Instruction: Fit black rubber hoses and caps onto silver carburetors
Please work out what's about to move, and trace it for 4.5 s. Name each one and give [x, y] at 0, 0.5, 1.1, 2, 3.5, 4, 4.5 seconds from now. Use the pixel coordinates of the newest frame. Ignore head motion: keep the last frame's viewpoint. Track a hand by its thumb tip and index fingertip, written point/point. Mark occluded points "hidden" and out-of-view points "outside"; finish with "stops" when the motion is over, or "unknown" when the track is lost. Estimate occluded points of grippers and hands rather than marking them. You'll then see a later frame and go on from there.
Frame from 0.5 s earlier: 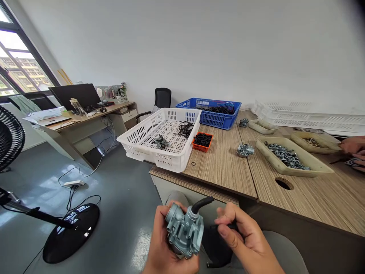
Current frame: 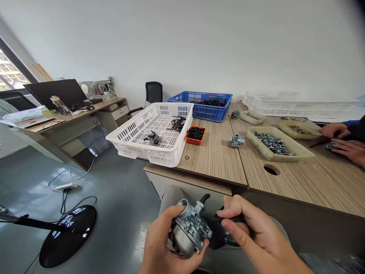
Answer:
silver carburetor with black elbow tube: [189, 229] [190, 231] [199, 239] [192, 230] [212, 255] [209, 255] [215, 262]
long black rubber hose: [233, 219] [225, 231] [231, 229] [246, 229] [251, 251] [255, 251] [263, 254]
left hand: [198, 245]/[185, 213] [205, 236]/[184, 201] [215, 243]/[195, 206] [184, 213]/[193, 201] [226, 263]/[205, 215] outside/[204, 216] outside/[210, 224]
right hand: [225, 218]/[220, 218] [213, 228]/[213, 232] [218, 228]/[220, 231] [232, 220]/[230, 218] [236, 250]/[242, 251] [241, 248]/[248, 253] [244, 257]/[247, 258]

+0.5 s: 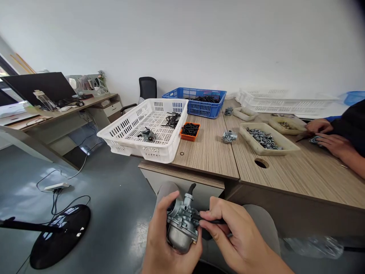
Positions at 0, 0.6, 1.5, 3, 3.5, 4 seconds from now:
silver carburetor with black elbow tube: [183, 223] [192, 230] [186, 222] [204, 244] [201, 244] [207, 250]
long black rubber hose: [217, 221] [223, 219] [237, 218] [240, 238] [244, 238] [251, 240]
left hand: [198, 227]/[178, 195] [207, 232]/[189, 199] [178, 206]/[187, 195] [218, 250]/[198, 207] [219, 261]/[197, 208] [222, 261]/[202, 215]
right hand: [206, 219]/[205, 222] [210, 218]/[212, 221] [224, 210]/[222, 208] [227, 237]/[232, 238] [232, 235]/[238, 239] [234, 244]/[237, 244]

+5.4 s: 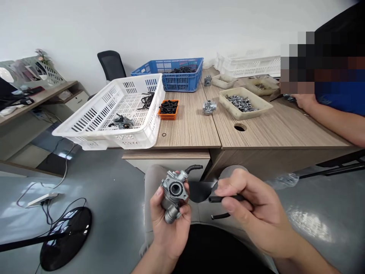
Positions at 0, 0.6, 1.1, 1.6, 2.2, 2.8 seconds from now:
silver carburetor with black elbow tube: [174, 193] [197, 217] [201, 220] [201, 226] [205, 229] [209, 231]
long black rubber hose: [233, 199] [232, 201] [230, 198] [238, 204] [232, 206] [234, 210]
left hand: [163, 185]/[176, 177] [211, 229]/[193, 190] [213, 230]/[196, 186] [213, 233]/[199, 191] [211, 237]/[203, 194] [209, 237]/[204, 195]
right hand: [220, 194]/[221, 196] [218, 206]/[222, 204] [216, 200]/[221, 204] [226, 208]/[231, 210] [218, 214]/[227, 214] [220, 214]/[232, 217]

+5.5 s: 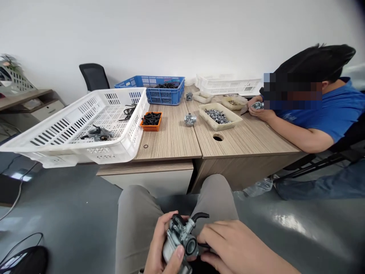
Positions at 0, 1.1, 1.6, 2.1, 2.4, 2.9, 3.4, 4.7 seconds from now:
silver carburetor with black elbow tube: [181, 241] [184, 253] [195, 268] [187, 261] [195, 252] [199, 257] [204, 249] outside
long black rubber hose: [205, 247] [214, 210] [221, 224] [343, 200] [259, 221] [304, 204] [282, 203] outside
left hand: [181, 240]/[178, 216] [196, 265]/[191, 233] outside/[205, 254] outside/[186, 227] [208, 270]/[196, 225] [211, 273]/[204, 226] [217, 267]/[204, 216] outside
right hand: [209, 250]/[207, 255] [220, 204]/[223, 208] [219, 202]/[239, 219] [322, 192]/[302, 207] [256, 211]/[252, 228] [276, 214]/[246, 225] [260, 206]/[240, 216] outside

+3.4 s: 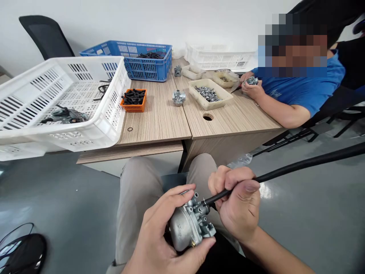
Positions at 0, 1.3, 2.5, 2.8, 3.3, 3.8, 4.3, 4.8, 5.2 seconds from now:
silver carburetor with black elbow tube: [191, 222] [202, 245] [194, 223] [187, 219] [169, 210] [169, 211] [172, 226] [170, 225] [165, 223]
long black rubber hose: [271, 175] [252, 254] [256, 241] [255, 209] [208, 197] [192, 197] [186, 199] [178, 218] [169, 220]
left hand: [203, 235]/[192, 194] [199, 258]/[196, 258] [192, 241]/[194, 251] [188, 224]/[193, 204] [180, 213]/[169, 187] [157, 221]/[161, 193] [176, 243]/[178, 224] [171, 233]/[175, 224] [169, 228]/[169, 221]
right hand: [249, 180]/[227, 190] [218, 247]/[223, 260] [211, 228]/[219, 237] [199, 219]/[205, 216] [209, 193]/[210, 194] [184, 204]/[189, 201] [183, 208]/[184, 197] [177, 206]/[175, 216] [175, 225]/[163, 220]

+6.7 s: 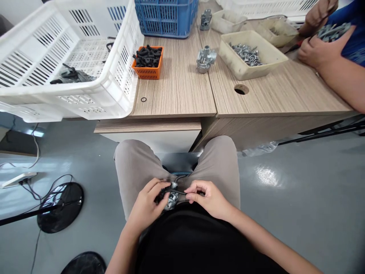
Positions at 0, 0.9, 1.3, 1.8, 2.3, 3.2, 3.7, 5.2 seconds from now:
silver carburetor with black elbow tube: [172, 197] [169, 199] [172, 201] [173, 202] [175, 201] [177, 200] [177, 200] [169, 207]
long black rubber hose: [179, 192] [178, 191] [173, 182] [173, 185] [173, 185] [172, 192] [174, 193] [159, 202]
left hand: [167, 193]/[171, 185] [164, 194]/[172, 186] [167, 199]/[176, 194] [167, 203]/[177, 198] [174, 201]/[183, 196] [176, 197]/[178, 189] [176, 196]/[178, 193] [163, 208]/[167, 202]
right hand: [185, 194]/[188, 197] [188, 192]/[189, 191] [176, 180]/[176, 177] [182, 186]/[182, 181] [172, 183]/[174, 177] [180, 187]/[177, 188] [181, 191]/[177, 190] [179, 204]/[172, 208]

